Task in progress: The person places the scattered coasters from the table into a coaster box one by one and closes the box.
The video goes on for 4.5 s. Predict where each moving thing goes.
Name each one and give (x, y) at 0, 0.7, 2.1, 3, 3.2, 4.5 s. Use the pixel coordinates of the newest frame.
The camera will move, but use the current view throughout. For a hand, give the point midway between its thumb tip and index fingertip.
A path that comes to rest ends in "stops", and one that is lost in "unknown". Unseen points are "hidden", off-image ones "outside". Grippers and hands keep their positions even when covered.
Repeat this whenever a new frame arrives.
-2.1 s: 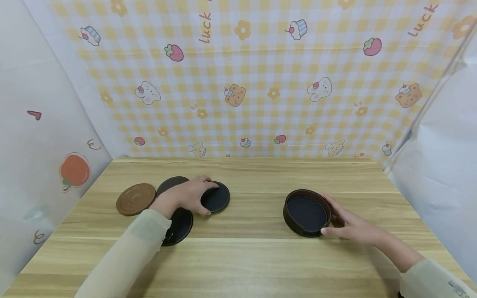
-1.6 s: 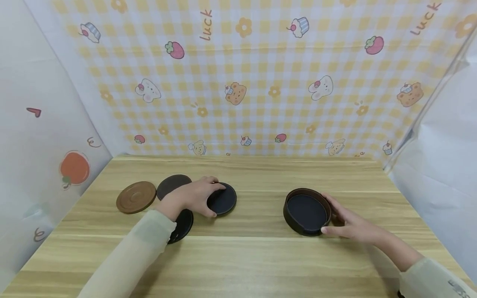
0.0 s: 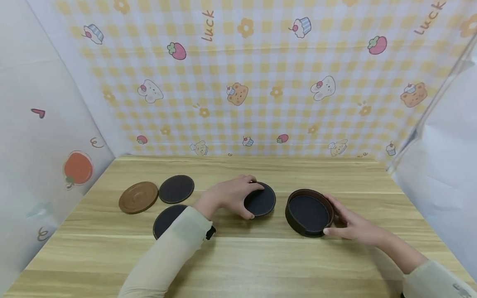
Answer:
round black coaster: (259, 199) (279, 203) (309, 209) (314, 211) (314, 211) (309, 213)
left hand: (257, 204) (277, 208) (307, 214) (314, 216) (313, 216) (263, 201)

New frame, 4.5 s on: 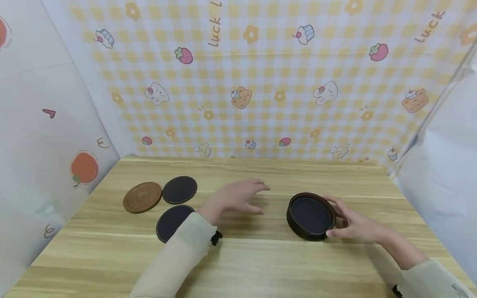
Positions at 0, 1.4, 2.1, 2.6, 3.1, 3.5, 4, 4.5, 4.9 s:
round black coaster: (175, 223) (178, 224) (180, 224) (182, 223) (191, 223) (198, 223) (204, 222) (217, 221) (233, 222)
left hand: (265, 202) (182, 220) (183, 225) (184, 228) (192, 227) (198, 227) (206, 226) (218, 225) (234, 226)

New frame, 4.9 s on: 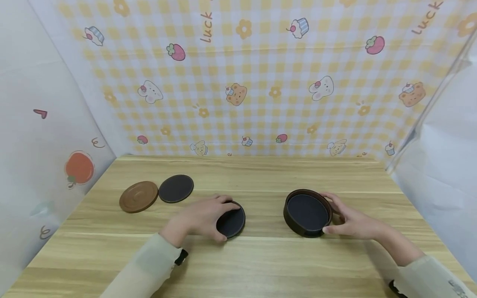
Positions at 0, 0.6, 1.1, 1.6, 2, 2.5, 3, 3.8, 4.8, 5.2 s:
round black coaster: (229, 220) (244, 220) (257, 219) (276, 214) (287, 210) (304, 209) (313, 209) (314, 212) (307, 212) (307, 212)
left hand: (230, 224) (246, 225) (260, 225) (278, 219) (289, 215) (307, 214) (316, 215) (317, 217) (283, 205) (257, 202)

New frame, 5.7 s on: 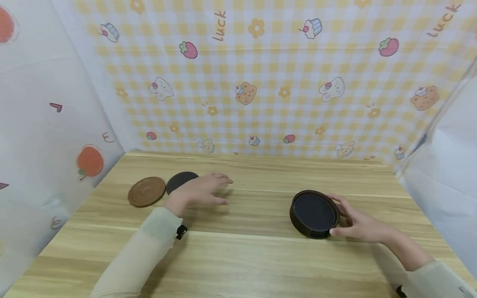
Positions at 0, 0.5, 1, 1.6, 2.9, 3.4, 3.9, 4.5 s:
round black coaster: (182, 183) (182, 183) (185, 185) (184, 185) (193, 189) (202, 193) (214, 197) (233, 200)
left hand: (227, 193) (196, 192) (184, 187) (183, 186) (191, 191) (199, 197) (212, 200) (231, 203)

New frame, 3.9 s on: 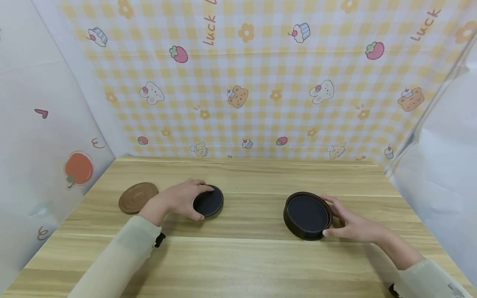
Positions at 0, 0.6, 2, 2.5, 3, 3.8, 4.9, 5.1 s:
round black coaster: (207, 201) (226, 204) (280, 209) (305, 209) (312, 212) stops
left hand: (205, 204) (225, 207) (279, 214) (304, 213) (311, 217) (305, 214) (193, 195) (174, 195)

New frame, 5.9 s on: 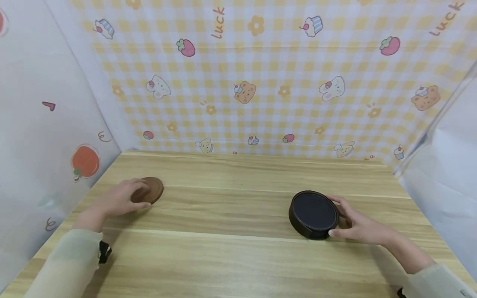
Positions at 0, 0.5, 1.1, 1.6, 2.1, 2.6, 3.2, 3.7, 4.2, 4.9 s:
round brown wooden lid: (146, 191) (147, 192) (148, 191) (151, 194) (156, 197) (163, 198) (176, 198) (189, 198) (207, 198) (233, 197)
left hand: (146, 199) (146, 200) (147, 199) (148, 203) (152, 207) (159, 209) (171, 208) (183, 208) (201, 207) (228, 205)

